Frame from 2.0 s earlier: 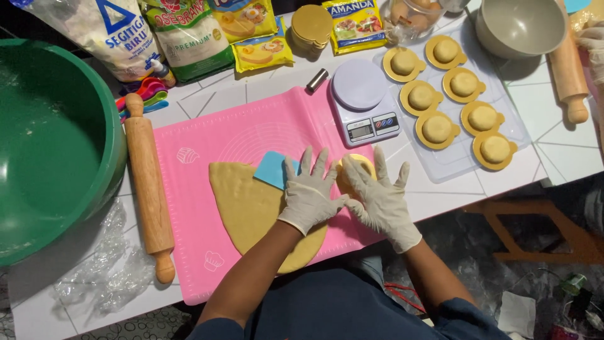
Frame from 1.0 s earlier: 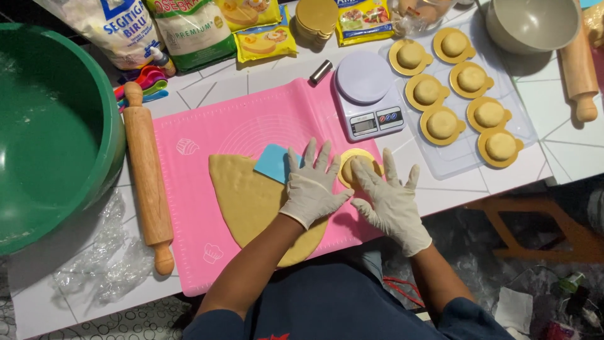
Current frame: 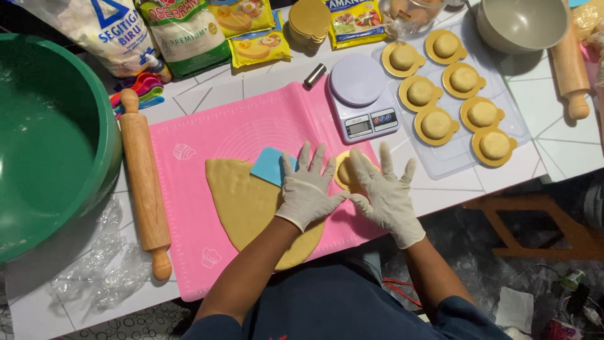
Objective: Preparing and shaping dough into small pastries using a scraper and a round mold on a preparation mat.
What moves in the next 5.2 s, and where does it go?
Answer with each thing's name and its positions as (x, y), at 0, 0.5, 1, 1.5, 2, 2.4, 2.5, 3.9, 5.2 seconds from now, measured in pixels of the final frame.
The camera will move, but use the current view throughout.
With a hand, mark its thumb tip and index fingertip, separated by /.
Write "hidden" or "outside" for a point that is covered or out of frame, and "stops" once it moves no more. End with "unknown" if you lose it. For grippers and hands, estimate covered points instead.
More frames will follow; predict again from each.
right hand: (345, 199)/(353, 154) (338, 199)/(342, 158) (339, 207)/(343, 166) (349, 205)/(352, 166) (338, 198)/(343, 157) (336, 201)/(340, 163) (337, 204)/(340, 164) (345, 204)/(350, 163) (340, 196)/(348, 157)

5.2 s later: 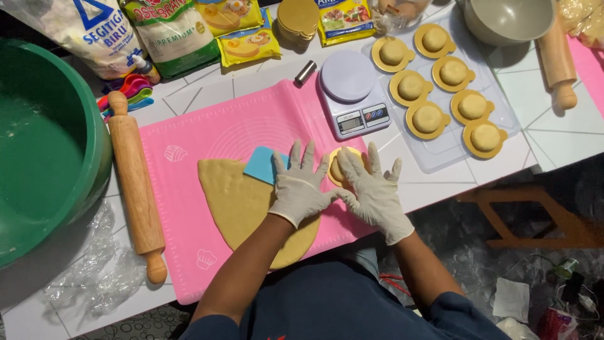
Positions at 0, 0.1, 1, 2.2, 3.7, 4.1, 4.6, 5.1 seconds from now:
right hand: (334, 192)/(341, 152) (337, 188)/(343, 149) (332, 196)/(337, 155) (398, 175)/(378, 115) (398, 167)/(388, 124) (396, 163)/(385, 119) (364, 192)/(373, 132) (344, 193)/(357, 145)

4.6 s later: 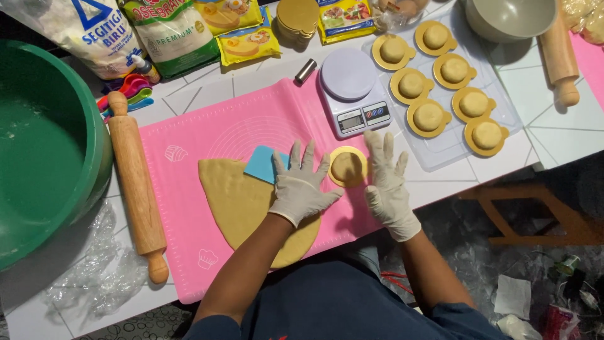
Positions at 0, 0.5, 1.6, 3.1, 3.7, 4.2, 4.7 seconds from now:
right hand: (364, 195)/(373, 135) (345, 196)/(358, 148) (337, 194)/(347, 148) (354, 177)/(353, 147) (354, 193)/(366, 157) (374, 183)/(374, 160) (370, 176)/(372, 167)

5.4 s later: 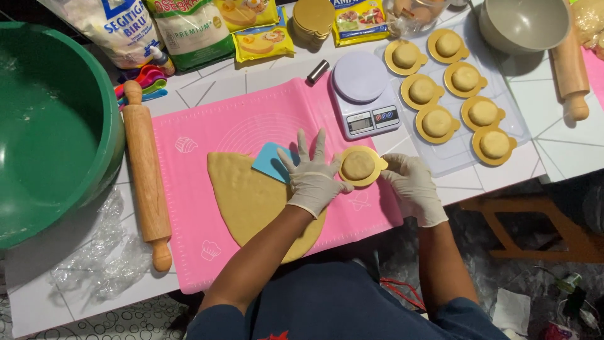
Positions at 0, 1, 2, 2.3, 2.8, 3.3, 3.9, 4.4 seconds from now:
round dough piece on a gold tabbed base: (359, 166) (411, 166) (451, 156) stops
left hand: (354, 188)/(339, 155) (259, 198)/(253, 178) (241, 202)/(239, 188) (237, 198)/(234, 184) (233, 179)/(216, 158) (233, 170)/(214, 152) (223, 171)/(215, 158) (187, 134)/(173, 112)
right hand: (374, 174)/(377, 158) (432, 163)/(432, 161) (476, 157)/(485, 153) (488, 151)/(489, 149) (366, 141)/(369, 111) (308, 164)/(304, 131) (334, 147)/(332, 140) (354, 64)/(353, 14)

